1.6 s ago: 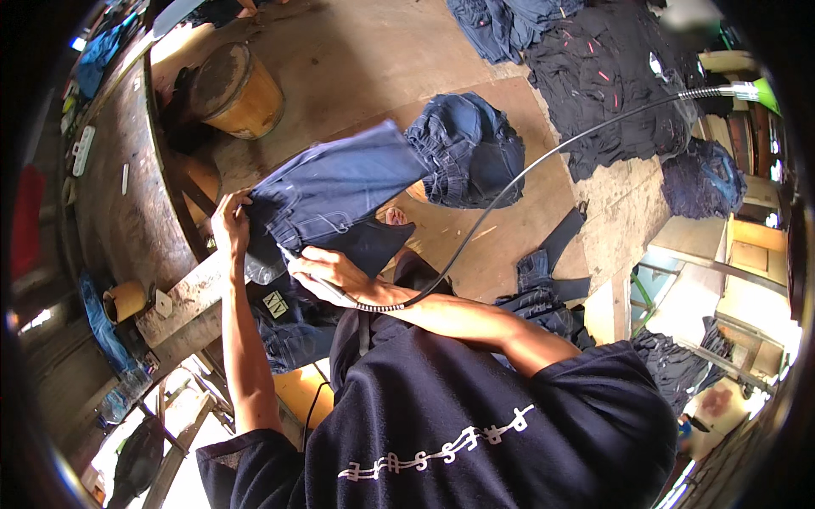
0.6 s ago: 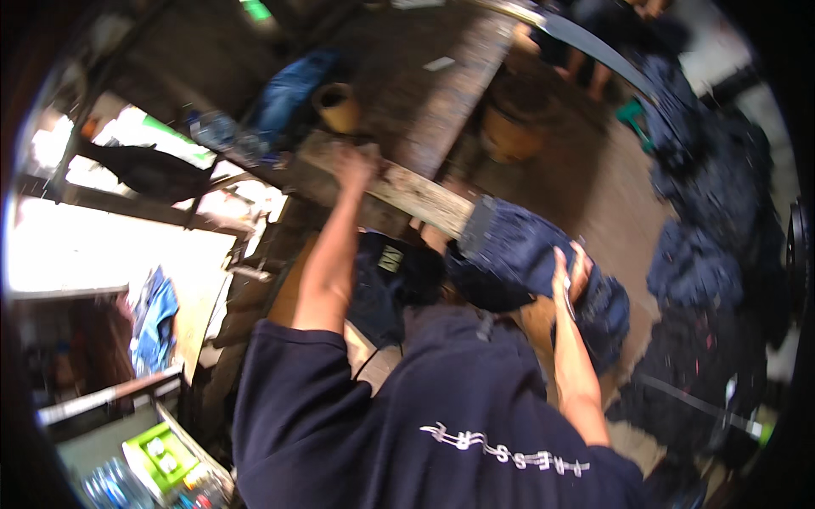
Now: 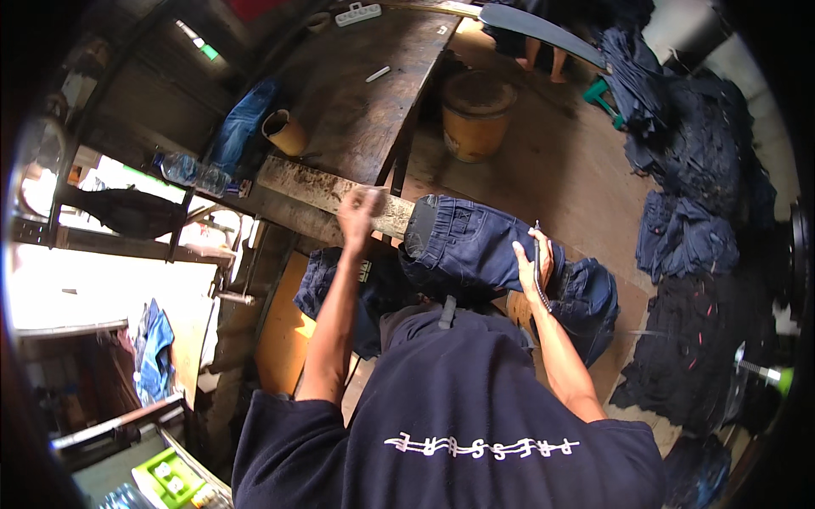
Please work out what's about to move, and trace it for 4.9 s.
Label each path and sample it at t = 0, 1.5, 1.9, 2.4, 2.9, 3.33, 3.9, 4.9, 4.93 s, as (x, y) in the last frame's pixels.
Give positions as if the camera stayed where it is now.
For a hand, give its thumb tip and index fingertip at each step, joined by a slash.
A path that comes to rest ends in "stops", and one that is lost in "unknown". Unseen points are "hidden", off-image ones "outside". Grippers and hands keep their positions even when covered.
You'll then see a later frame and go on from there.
dark blue jeans: (481, 247) (493, 276) stops
rotary grinder handpiece with flexible shaft: (537, 261) (566, 187) (544, 178) (532, 185) (527, 219) (531, 204) (521, 218) (552, 219) (548, 210)
small square plywood piece with hole: (369, 200) (507, 216) (488, 219) (460, 229) (449, 249) (442, 258) (430, 275) (467, 226) (461, 213)
left hand: (378, 194)/(375, 193) (473, 233)/(463, 190) (490, 249)/(466, 190) (478, 250)/(443, 187) (436, 238)/(424, 213) (435, 239)/(427, 222) (417, 251)/(421, 242) (472, 231)/(443, 211) (473, 227)/(444, 208)
right hand: (516, 243)/(531, 232) (520, 197)/(539, 161) (512, 194)/(528, 157) (482, 199)/(498, 167) (471, 242)/(495, 211) (493, 225)/(511, 195) (470, 252)/(482, 219) (508, 197)/(526, 187) (511, 191)/(528, 182)

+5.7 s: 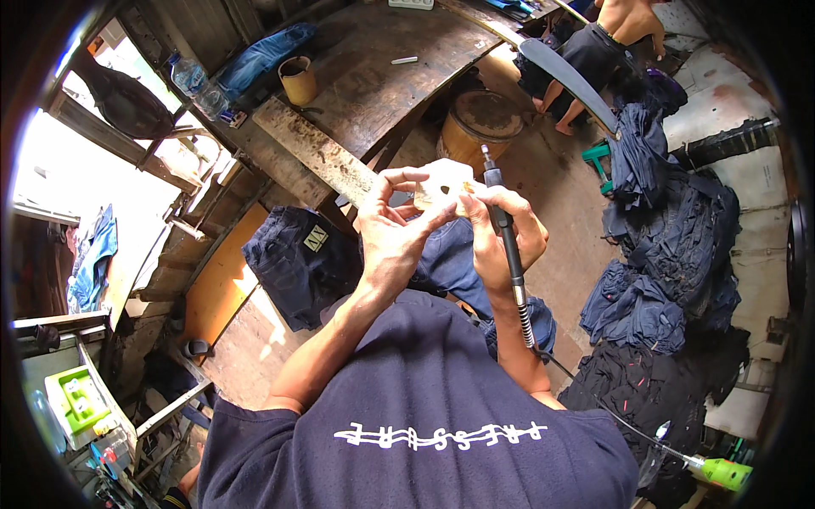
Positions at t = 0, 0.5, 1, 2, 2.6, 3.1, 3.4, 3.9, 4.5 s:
rotary grinder handpiece with flexible shaft: (503, 220) (591, 191) (558, 175) (451, 170) (510, 248) (501, 209) (493, 186) (516, 223) (481, 239)
small square plywood piece with hole: (444, 187) (402, 191) (353, 187) (358, 161) (298, 67) (365, 87) (426, 157) (378, 208) (431, 213)
thin wood veneer scrap: (469, 188) (552, 166) (515, 163) (373, 135) hidden hidden hidden hidden hidden
left hand: (454, 204)/(426, 167) (404, 213)/(378, 173) (354, 204)/(332, 176) (360, 150)/(359, 143) (301, 66)/(292, 63) (352, 96)/(346, 75) (403, 155)/(400, 140) (374, 218)/(360, 194) (423, 220)/(429, 195)
right hand: (463, 200)/(480, 194) (561, 165)/(583, 157) (524, 157)/(543, 144) (415, 162)/(432, 143) (494, 222)/(503, 217) (473, 194)/(490, 180) (445, 175)/(475, 153) (487, 207)/(497, 196) (462, 231)/(469, 220)

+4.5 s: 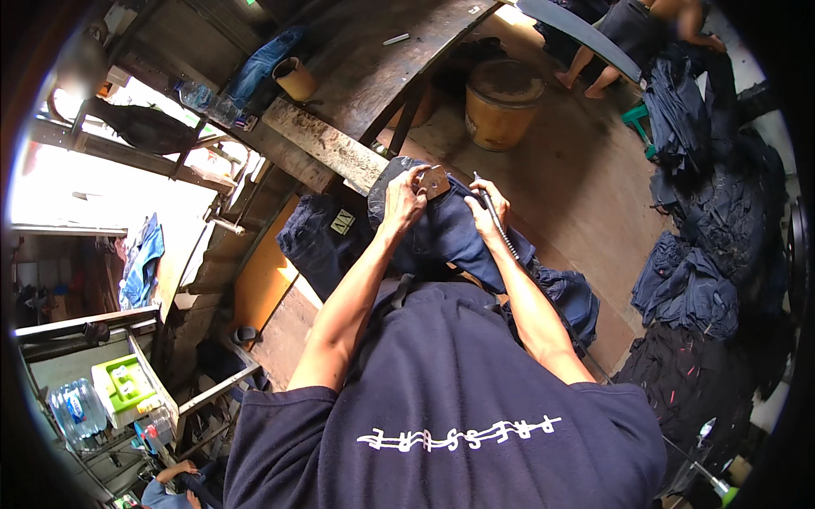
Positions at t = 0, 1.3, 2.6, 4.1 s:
rotary grinder handpiece with flexible shaft: (489, 206) (488, 210) (498, 211) (445, 236)
small square plywood piece with hole: (433, 183) (433, 195) (434, 198) (436, 203)
left hand: (425, 191)/(428, 166) (415, 214)/(434, 197) (424, 212)/(431, 192) (425, 220)/(432, 195)
right hand: (468, 199)/(474, 187) (468, 197)/(474, 192) (485, 187)/(486, 183) (446, 233)/(442, 216)

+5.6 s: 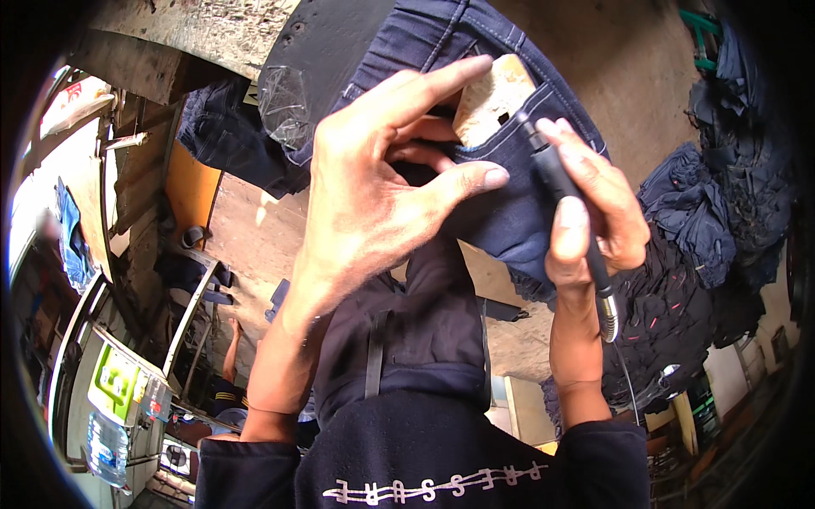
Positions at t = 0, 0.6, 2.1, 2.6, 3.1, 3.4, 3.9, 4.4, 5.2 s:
rotary grinder handpiece with flexible shaft: (570, 206) (557, 204) (563, 217) (557, 217) (562, 214) (560, 215) (598, 185) (574, 202) (568, 211)
small square plywood piece with hole: (494, 102) (492, 100) (489, 78) (488, 81) (487, 82) (487, 82) (503, 69) (474, 66) (489, 83)
left hand: (490, 174)/(477, 64) (481, 162)/(472, 64) (489, 149)/(472, 43) (489, 146)/(481, 41) (499, 139)/(486, 31) (497, 138)/(483, 30) (503, 116)/(460, 16) (454, 114)/(443, 39) (491, 153)/(467, 50)
right hand: (571, 194)/(569, 139) (554, 195)/(547, 140) (559, 202)/(553, 150) (557, 198)/(548, 145) (556, 195)/(550, 144) (555, 198)/(549, 145) (593, 173)/(592, 128) (576, 191)/(571, 140) (562, 194)/(559, 144)

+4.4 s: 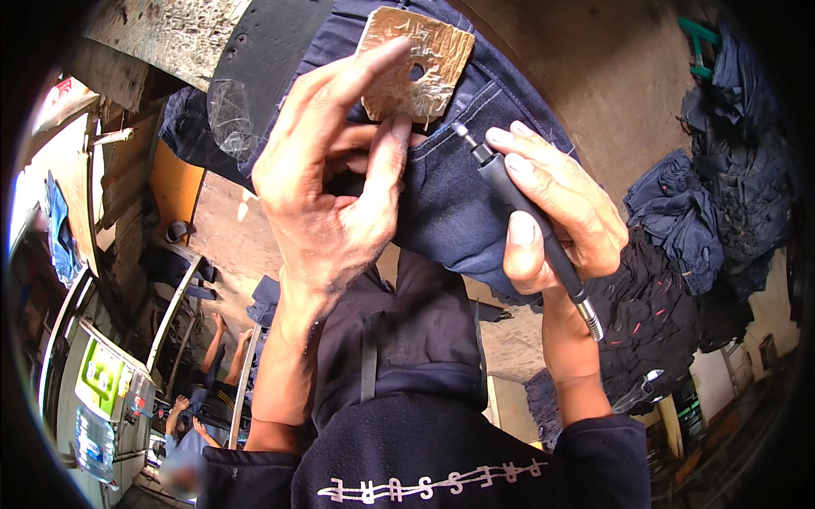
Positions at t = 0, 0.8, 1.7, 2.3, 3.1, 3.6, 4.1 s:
rotary grinder handpiece with flexible shaft: (527, 216) (520, 225) (557, 200) (551, 198) (563, 193) (547, 197) (546, 200)
small square plywood piece with hole: (416, 69) (431, 86) (436, 82) (438, 70) (442, 65) (446, 59) (449, 61)
left hand: (396, 122)/(381, 42) (435, 162)/(406, 52) (444, 162)/(407, 43) (459, 146)/(398, 35) (471, 118)/(430, 27) (466, 128)/(417, 28) (459, 132)/(410, 34)
right hand: (531, 203)/(525, 147) (514, 206)/(510, 152) (557, 195)/(559, 136) (545, 181)/(539, 123) (551, 181)/(550, 129) (538, 179)/(530, 123) (541, 182)/(533, 126)

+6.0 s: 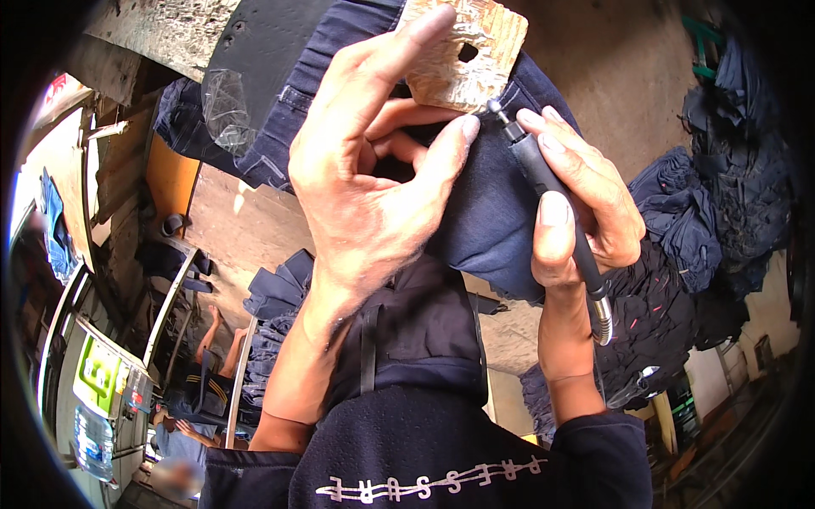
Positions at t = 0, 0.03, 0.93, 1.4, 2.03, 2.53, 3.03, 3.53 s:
dark blue jeans: (486, 181) (486, 181) (486, 181) (486, 181) (486, 181) (486, 181) (474, 152) (313, 52)
rotary grinder handpiece with flexible shaft: (555, 201) (556, 200) (551, 184) (551, 182) (657, 164) (629, 204) (600, 248) (580, 119)
small square plywood piece with hole: (466, 52) (466, 52) (463, 39) (462, 39) (414, 20) hidden hidden hidden
left hand: (465, 120)/(419, 21) (465, 120)/(419, 21) (461, 106)/(420, 18) (458, 100)/(416, 18) (412, 73)/outside unknown
right hand: (556, 188)/(551, 127) (555, 188)/(551, 128) (555, 176)/(549, 117) (551, 173)/(544, 112) (679, 169)/(675, 109) (660, 177)/(646, 129) (565, 209)/(609, 200) (544, 73)/(562, 48)

